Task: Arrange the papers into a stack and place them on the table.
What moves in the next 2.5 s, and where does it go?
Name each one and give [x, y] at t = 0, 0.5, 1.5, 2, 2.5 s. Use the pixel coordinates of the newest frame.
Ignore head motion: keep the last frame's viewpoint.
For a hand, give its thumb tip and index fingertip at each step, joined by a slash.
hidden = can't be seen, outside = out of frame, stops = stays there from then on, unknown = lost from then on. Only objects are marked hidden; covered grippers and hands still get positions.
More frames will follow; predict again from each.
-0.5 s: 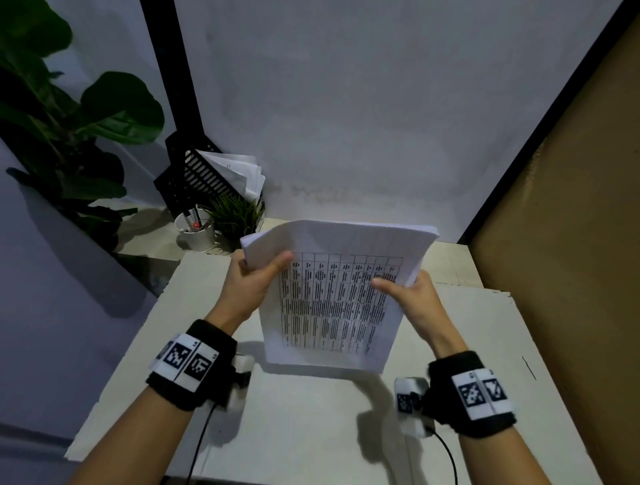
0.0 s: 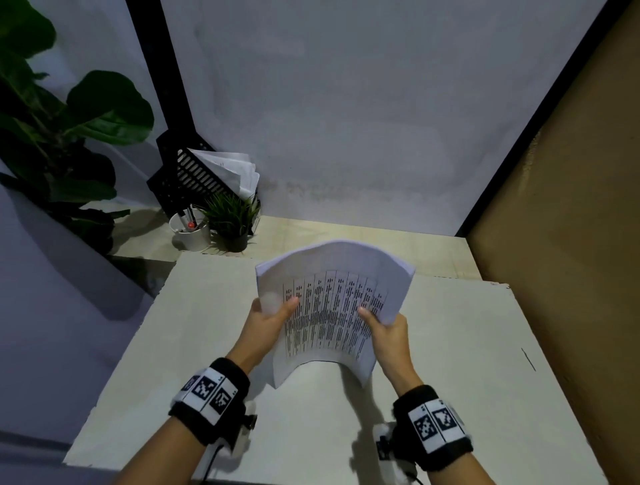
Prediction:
stack of printed white papers: [330, 308] [333, 308] [310, 351] [234, 333] [229, 328]
left hand: [302, 295]/[290, 289] [301, 329]/[296, 316] [274, 370]/[273, 353] [190, 356]/[188, 340] [180, 351]/[178, 332]
right hand: [358, 305]/[361, 305] [354, 329]/[352, 330] [348, 375]/[342, 354] [264, 357]/[268, 349] [252, 349]/[260, 350]

